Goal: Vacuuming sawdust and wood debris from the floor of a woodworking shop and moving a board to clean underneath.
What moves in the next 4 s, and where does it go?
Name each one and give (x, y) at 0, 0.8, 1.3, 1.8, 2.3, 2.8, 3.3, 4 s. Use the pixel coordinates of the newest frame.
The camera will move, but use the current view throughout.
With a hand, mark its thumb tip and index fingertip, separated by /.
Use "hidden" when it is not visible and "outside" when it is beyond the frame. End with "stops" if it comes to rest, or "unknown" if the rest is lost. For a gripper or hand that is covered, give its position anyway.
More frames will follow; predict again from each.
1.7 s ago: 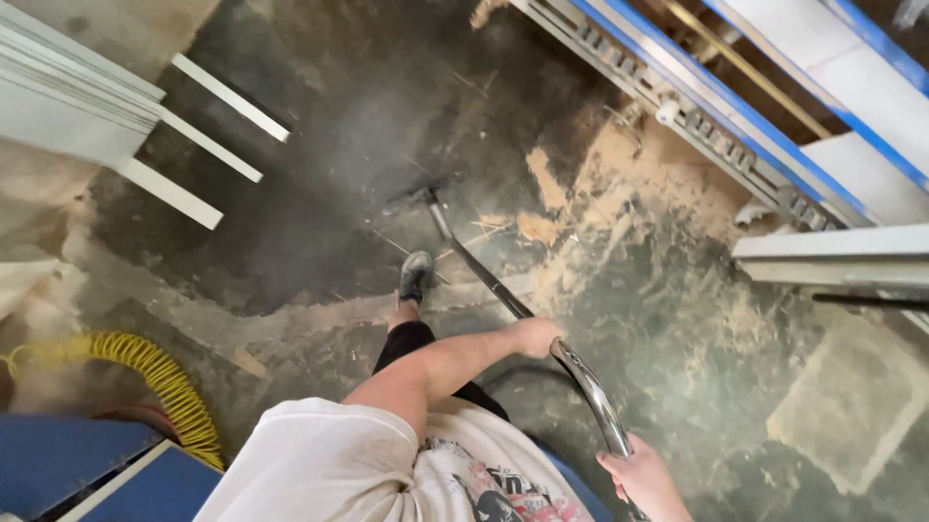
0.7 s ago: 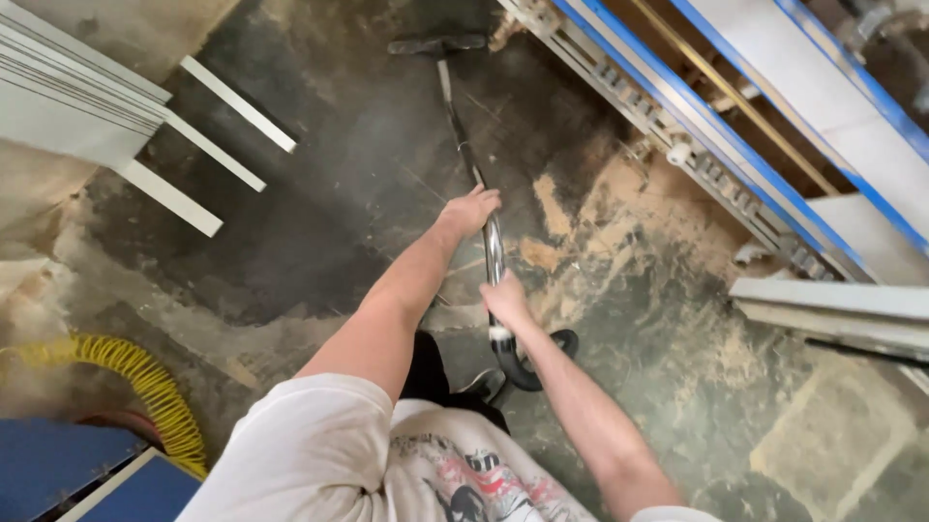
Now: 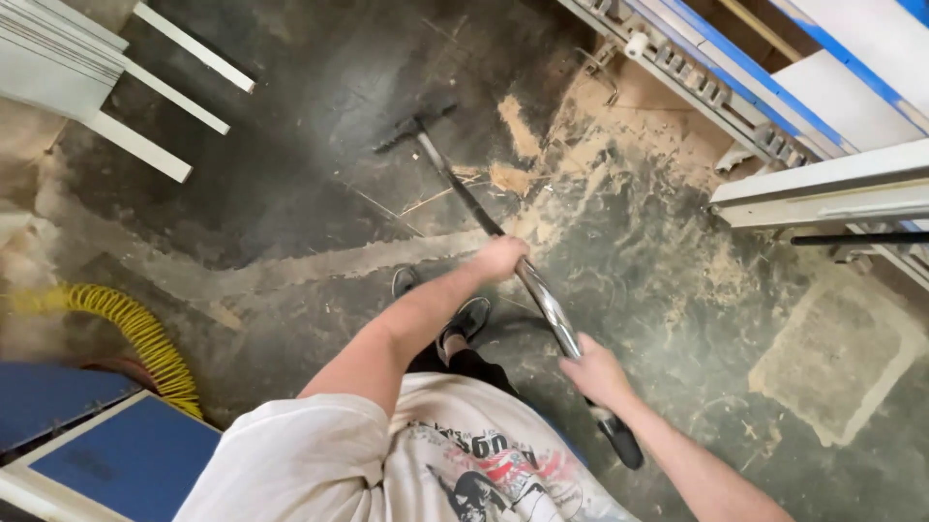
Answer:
chrome vacuum wand with black floor nozzle: (511, 254) (488, 278) (516, 210) outside outside (510, 59) (526, 147) (471, 58)
left hand: (516, 265)/(526, 258) (499, 296)/(506, 281) (520, 216)/(524, 223) (462, 37)/(473, 26) (479, 45)/(490, 33) (522, 104)/(530, 102) (539, 180)/(533, 179) (464, 86)/(481, 84)
right hand: (557, 360)/(568, 354) (563, 394)/(564, 384) (559, 361)/(561, 346) (447, 132)/(460, 133) (413, 117)/(428, 122) (428, 173)/(436, 189) (450, 289)/(459, 299) (435, 131)/(445, 132)

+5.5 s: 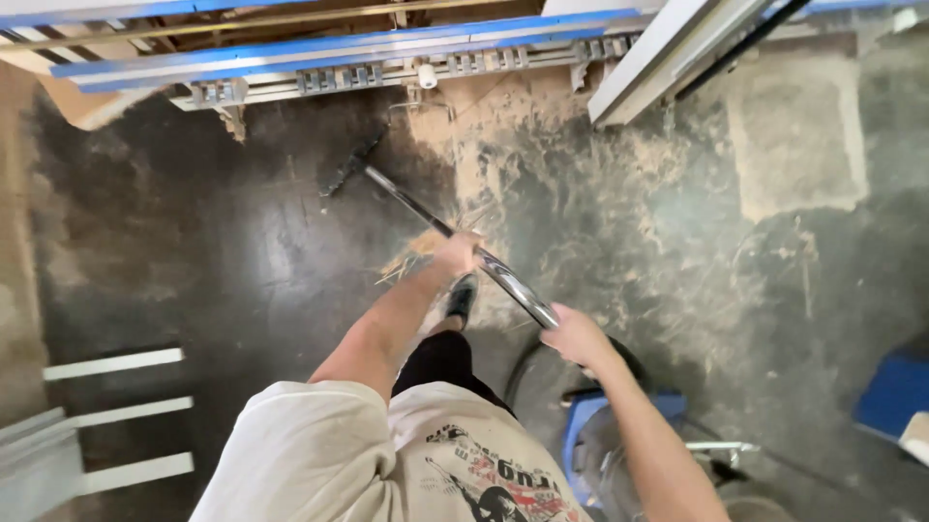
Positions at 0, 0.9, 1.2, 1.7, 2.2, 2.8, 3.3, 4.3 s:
chrome vacuum wand with black floor nozzle: (462, 246) (560, 208) (613, 246) (685, 260) (663, 236) (656, 226) (677, 255) (556, 171)
left hand: (483, 260)/(479, 257) (564, 220)/(568, 217) (617, 272)/(633, 264) (690, 285)/(701, 283) (647, 244)/(653, 251) (656, 246)/(656, 247) (679, 283)/(687, 289) (550, 205)/(554, 192)
right hand: (541, 338)/(553, 332) (659, 290)/(660, 281) (737, 355)/(728, 348) (861, 411)/(851, 405) (797, 386)/(795, 380) (754, 398)/(759, 399) (775, 429)/(775, 429) (589, 257)/(591, 256)

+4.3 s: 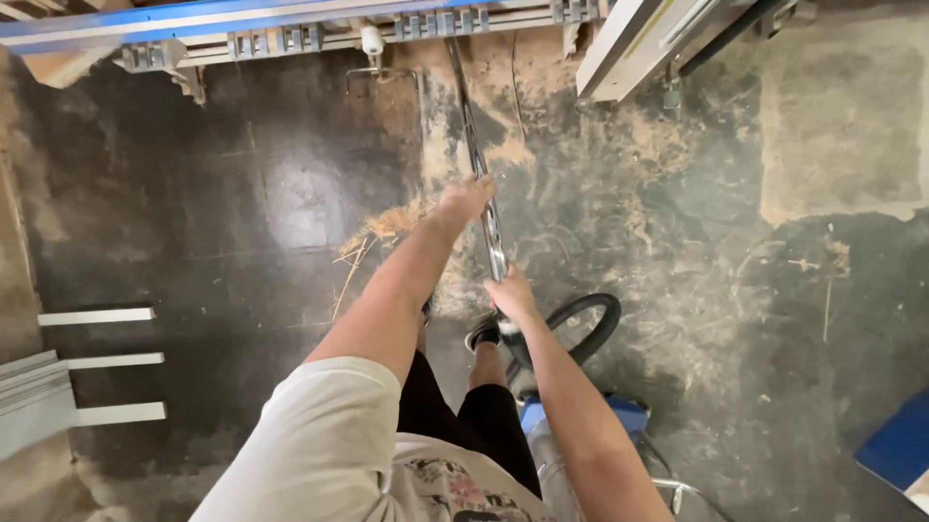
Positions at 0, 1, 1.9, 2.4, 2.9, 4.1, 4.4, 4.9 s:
chrome vacuum wand with black floor nozzle: (479, 174) (580, 328) (568, 267) (573, 231) (570, 222) (464, 248) (439, 242) (473, 301)
left hand: (486, 207)/(494, 191) (602, 370)/(603, 370) (582, 295)/(589, 291) (596, 245)/(595, 249) (575, 251)/(583, 245) (472, 254)/(487, 242) (451, 253)/(461, 242) (497, 308)/(504, 302)
right hand: (483, 284)/(495, 281) (645, 508)/(645, 497) (586, 407)/(606, 386) (583, 354)/(592, 354) (581, 347)/(590, 344) (531, 356)/(541, 346) (486, 364)/(499, 349) (547, 427)/(564, 419)

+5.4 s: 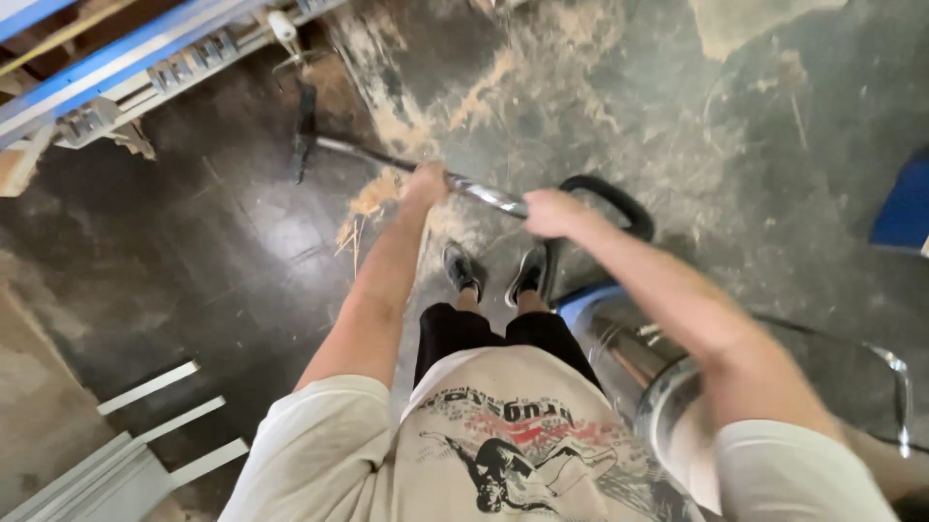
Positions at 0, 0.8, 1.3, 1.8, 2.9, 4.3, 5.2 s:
chrome vacuum wand with black floor nozzle: (428, 175) (588, 192) (380, 248) (552, 162) (507, 217) (648, 79) (862, 55)
left hand: (448, 189)/(445, 183) (597, 206)/(604, 200) (412, 247)/(398, 236) (573, 167)/(558, 162) (521, 217)/(506, 209) (652, 89)/(638, 85) (832, 82)/(832, 84)
right hand: (526, 227)/(531, 221) (744, 260)/(750, 255) (487, 253)/(487, 246) (694, 154)/(696, 145) (627, 202)/(617, 183) (801, 70)/(794, 68) outside

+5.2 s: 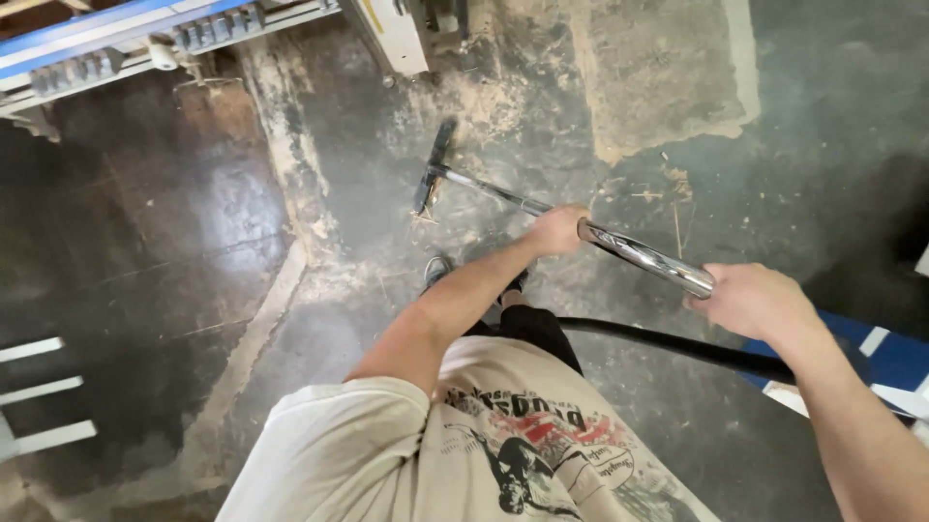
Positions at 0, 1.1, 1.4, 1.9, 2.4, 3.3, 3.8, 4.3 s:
chrome vacuum wand with black floor nozzle: (566, 222) (352, 173) (356, 184) (316, 150) (390, 187) (545, 280) (404, 211) (288, 142)
left hand: (579, 231)/(575, 233) (372, 189)/(382, 179) (382, 205)/(392, 198) (337, 170)/(348, 159) (417, 206)/(419, 200) (557, 307)/(571, 301) (432, 223)/(442, 219) (312, 169)/(326, 155)
right hand: (685, 300)/(703, 307) (376, 262)/(396, 257) (388, 276)/(413, 270) (354, 228)/(369, 226) (423, 274)/(450, 265) (571, 397)/(591, 406) (440, 304)/(470, 303) (286, 234)/(321, 232)

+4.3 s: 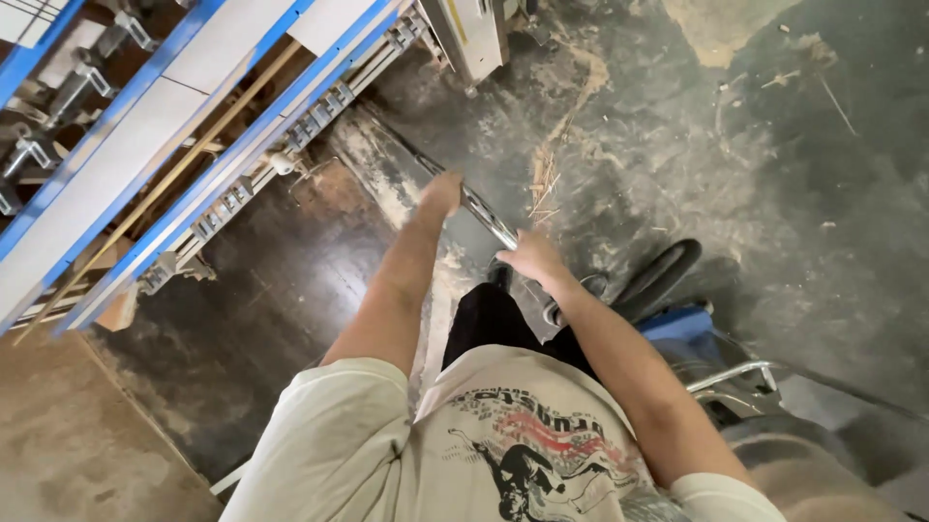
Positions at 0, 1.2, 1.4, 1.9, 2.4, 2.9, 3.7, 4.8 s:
chrome vacuum wand with black floor nozzle: (443, 177) (658, 256) (572, 269) (463, 357) (473, 488) outside outside (509, 466)
left hand: (461, 196)/(466, 179) (679, 257)/(685, 246) (612, 262)/(605, 253) (496, 305)/(493, 308) (472, 435)/(471, 428) outside outside (501, 416)/(497, 414)
right hand: (493, 260)/(515, 246) (869, 353)/(864, 339) (741, 323)/(745, 302) (613, 344)/(610, 306) (555, 452)/(548, 430) outside outside (496, 439)/(486, 422)

